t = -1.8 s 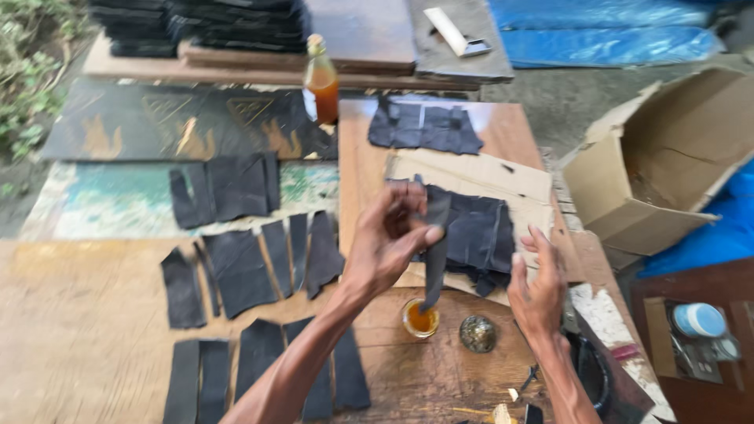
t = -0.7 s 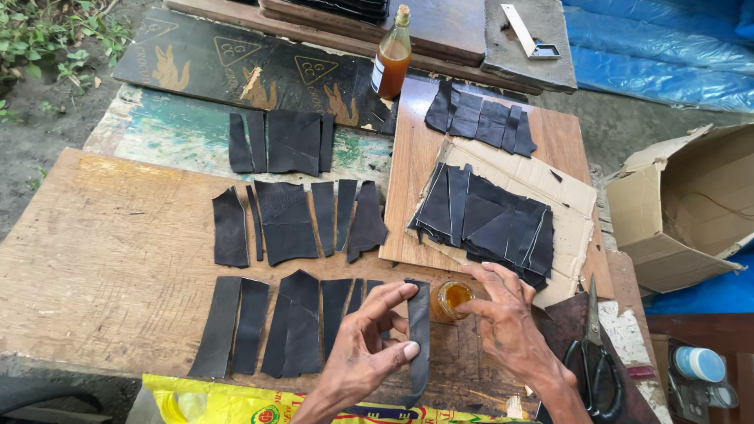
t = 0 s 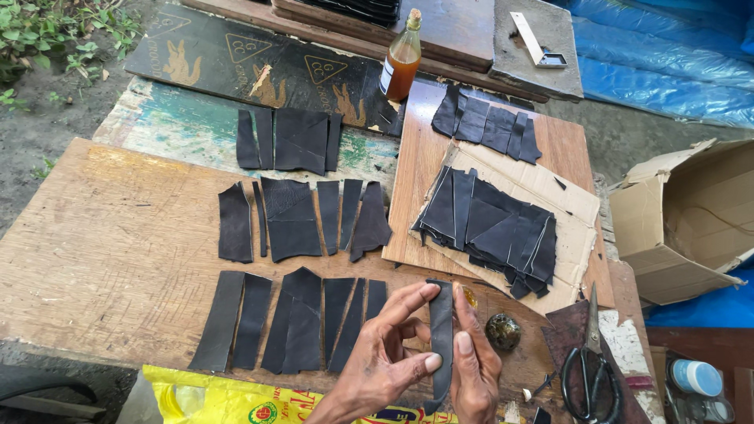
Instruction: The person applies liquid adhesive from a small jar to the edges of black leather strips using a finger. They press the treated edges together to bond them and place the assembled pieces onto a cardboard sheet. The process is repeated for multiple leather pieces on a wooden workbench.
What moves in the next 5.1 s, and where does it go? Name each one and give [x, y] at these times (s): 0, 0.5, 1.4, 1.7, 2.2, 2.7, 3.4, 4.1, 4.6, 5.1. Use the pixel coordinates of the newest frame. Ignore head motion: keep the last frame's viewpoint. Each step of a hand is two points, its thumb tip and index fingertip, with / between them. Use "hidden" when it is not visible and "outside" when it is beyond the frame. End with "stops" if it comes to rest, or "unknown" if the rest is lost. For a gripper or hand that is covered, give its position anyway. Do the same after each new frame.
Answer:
narrow black leather strip: [442, 342] [435, 322] [447, 329] [454, 336] [434, 299] [433, 299] [414, 284] [425, 280] [413, 272] [414, 273]
left hand: [440, 363]/[436, 288] [442, 342]/[427, 267] [451, 367]/[439, 270] [456, 376]/[445, 280] [447, 353]/[417, 244] [447, 353]/[412, 240] [436, 334]/[389, 232] [444, 333]/[401, 229] [436, 319]/[385, 222] [435, 322]/[385, 222]
right hand: [467, 336]/[461, 295] [470, 361]/[453, 318] [478, 344]/[462, 297] [483, 332]/[470, 280] [470, 364]/[457, 321] [465, 365]/[457, 327] [492, 334]/[472, 314] [463, 355]/[448, 308] [451, 357]/[446, 320] [467, 352]/[452, 327]

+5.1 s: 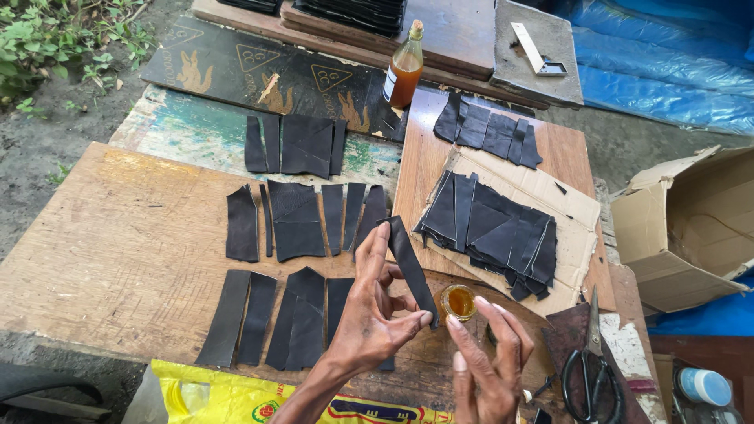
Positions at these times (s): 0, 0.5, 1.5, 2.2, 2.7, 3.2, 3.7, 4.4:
narrow black leather strip: [411, 270] [410, 271] [447, 342] [417, 340] [413, 343] [435, 324] [436, 331] [438, 336]
left hand: [431, 317]/[384, 221] [429, 318]/[385, 223] [433, 399]/[445, 279] [416, 344]/[419, 308] [388, 357]/[398, 327] [427, 343]/[419, 306] [434, 360]/[441, 293] [436, 362]/[440, 286]
right hand: [464, 348]/[448, 323] [464, 348]/[441, 332] [484, 301]/[470, 269] [493, 329]/[464, 311] [490, 327]/[458, 312] [453, 314]/[495, 271] [448, 314]/[497, 260] [457, 324]/[461, 287]

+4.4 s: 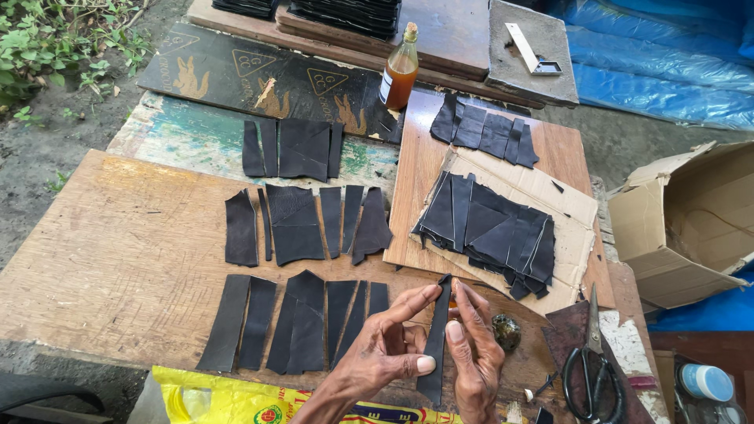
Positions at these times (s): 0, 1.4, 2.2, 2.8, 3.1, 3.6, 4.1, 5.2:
narrow black leather strip: [436, 338] [429, 325] [418, 290] [415, 288] [428, 326] [405, 237] [361, 144] [363, 150]
left hand: [433, 365]/[437, 288] [430, 353]/[432, 277] [425, 318]/[406, 244] [423, 319]/[403, 248] [425, 351]/[422, 269] [393, 280]/[369, 214] [343, 299]/[354, 280] [339, 327]/[343, 316]
right hand: [455, 326]/[458, 289] [450, 349]/[445, 313] [441, 365]/[435, 321] [451, 369]/[429, 332] [457, 307]/[448, 263] [436, 262]/[459, 221] [371, 126]/[373, 87] [603, 232]/[610, 202]

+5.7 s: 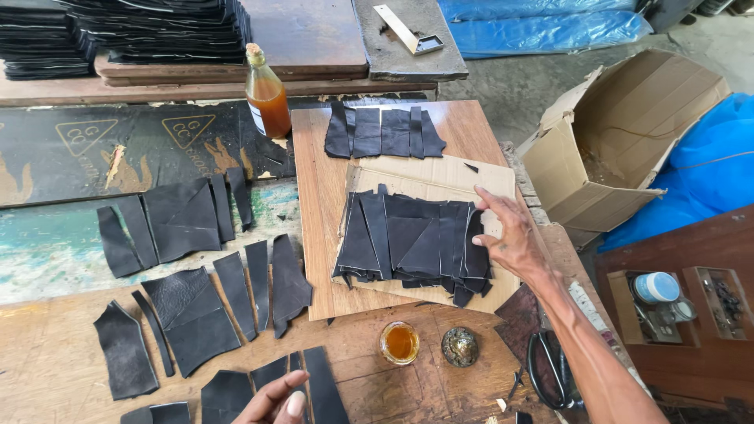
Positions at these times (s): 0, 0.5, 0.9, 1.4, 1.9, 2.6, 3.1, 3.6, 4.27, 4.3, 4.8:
wide tapered black leather strip: [476, 244] [465, 254] [375, 335] [371, 343] [339, 356] [334, 389] [346, 417] [351, 419] [341, 406] [341, 407] [310, 385]
right hand: [476, 241]/[477, 187] [529, 254]/[544, 207] [428, 365]/[434, 316] [410, 383]/[417, 330] [429, 359]/[396, 335] [426, 364]/[392, 358] [388, 374]/[374, 340] [386, 377]/[375, 334] [389, 395]/[370, 351] [388, 398]/[369, 354] outside/[353, 391]

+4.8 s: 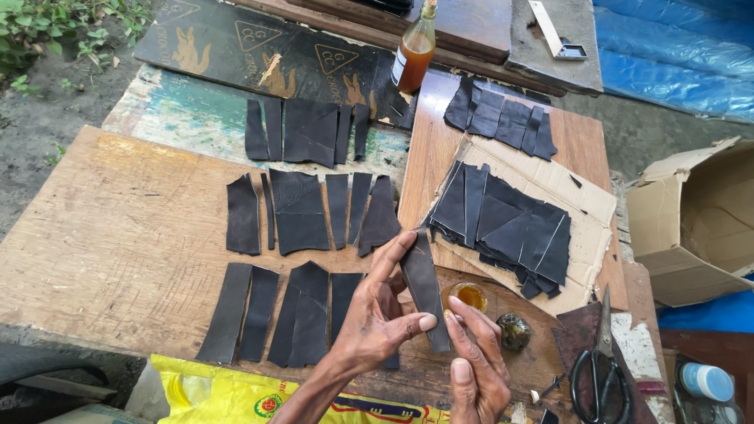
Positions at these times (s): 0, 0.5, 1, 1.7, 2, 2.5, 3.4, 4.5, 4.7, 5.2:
wide tapered black leather strip: [424, 290] [415, 278] [428, 305] [429, 236] [406, 149] [385, 134] stops
left hand: [439, 326]/[415, 235] [433, 314]/[401, 227] [437, 345]/[420, 247] [409, 273]/[388, 213] [418, 198]/[392, 177] [410, 138]/[382, 156] [308, 256]/[311, 241] [458, 202]/[469, 160] [458, 199]/[470, 160] [456, 180]/[464, 131]
right hand: [463, 355]/[450, 313] [451, 363]/[447, 332] [470, 352]/[451, 301] [459, 252]/[486, 213] [421, 126]/[443, 87] [394, 112]/[404, 77] [471, 113]/[483, 69] [481, 224]/[522, 177] [480, 224]/[521, 178] [482, 225]/[515, 175]

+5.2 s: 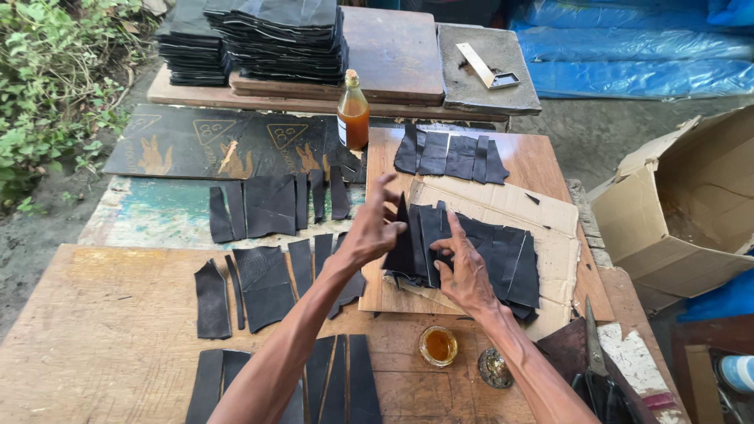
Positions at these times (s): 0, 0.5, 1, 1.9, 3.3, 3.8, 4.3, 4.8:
triangular black leather piece: [401, 245] outside outside outside outside outside [366, 418] [356, 402]
left hand: [397, 227]/[394, 179] [336, 404]/[335, 361] outside/[359, 398] outside/[392, 390] outside/[379, 363] [382, 423]/[371, 356] outside/[374, 364] [380, 418]/[362, 350]
right hand: [439, 264]/[455, 210] [475, 366]/[440, 341] [472, 375]/[441, 363] [420, 422]/[421, 368] outside/[399, 413] outside outside/[421, 390] outside/[420, 408]

